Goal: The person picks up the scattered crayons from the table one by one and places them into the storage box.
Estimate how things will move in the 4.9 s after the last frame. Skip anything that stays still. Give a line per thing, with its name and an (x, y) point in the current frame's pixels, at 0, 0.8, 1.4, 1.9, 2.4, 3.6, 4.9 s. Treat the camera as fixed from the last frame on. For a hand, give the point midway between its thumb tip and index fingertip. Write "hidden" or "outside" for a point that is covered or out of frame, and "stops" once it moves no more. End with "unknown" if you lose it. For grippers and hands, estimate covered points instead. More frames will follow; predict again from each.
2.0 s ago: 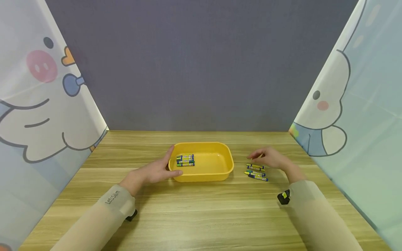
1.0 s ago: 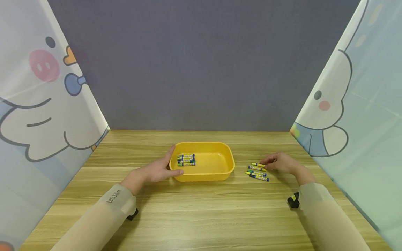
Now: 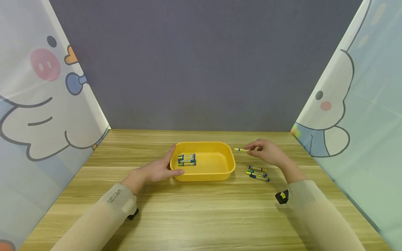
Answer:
lime green crayon: (242, 150) (205, 156) (186, 162) (186, 165) stops
brown crayon: (258, 168) (258, 168) (258, 168) (258, 168) (258, 168) (258, 168) (253, 160)
right hand: (247, 153) (207, 159) (187, 164) (188, 168) (187, 167) (236, 158) (257, 162)

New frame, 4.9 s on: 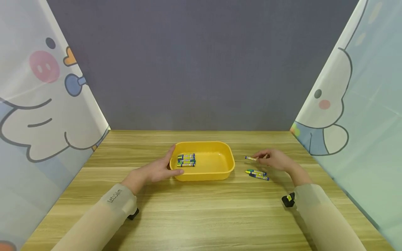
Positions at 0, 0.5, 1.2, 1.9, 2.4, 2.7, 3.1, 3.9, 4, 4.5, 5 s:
brown crayon: (252, 159) (234, 149) (200, 152) (186, 163) (185, 167) stops
right hand: (257, 161) (238, 152) (201, 154) (186, 165) (184, 170) (185, 170) (188, 168) (238, 163) (245, 165) (262, 174) (270, 174)

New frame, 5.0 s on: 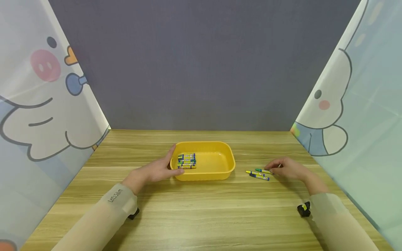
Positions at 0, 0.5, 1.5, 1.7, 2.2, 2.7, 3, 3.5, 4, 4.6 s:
green crayon: (264, 171) (261, 163) (205, 147) (203, 147) (205, 153) stops
right hand: (269, 173) (266, 165) (207, 149) (205, 149) (207, 154) (207, 158) (207, 157) (206, 157) (206, 153) (235, 153)

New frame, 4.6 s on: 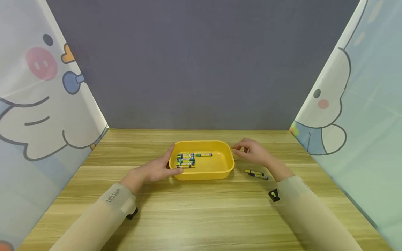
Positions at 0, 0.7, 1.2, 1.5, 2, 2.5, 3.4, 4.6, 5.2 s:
yellow crayon: (254, 172) (255, 172) (261, 170) (257, 163) (234, 147) (209, 146) (203, 152) (204, 158) (203, 157)
right hand: (234, 152) (256, 174) (264, 174) (261, 166) (236, 150) (211, 149) (204, 155) (204, 160) (207, 150)

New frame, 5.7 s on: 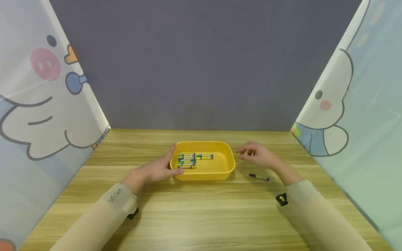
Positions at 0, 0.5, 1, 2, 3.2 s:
dark blue crayon: (259, 177) (259, 177) (259, 177) (234, 152) (203, 156)
right hand: (239, 157) (259, 180) (262, 181) (238, 154) (205, 159)

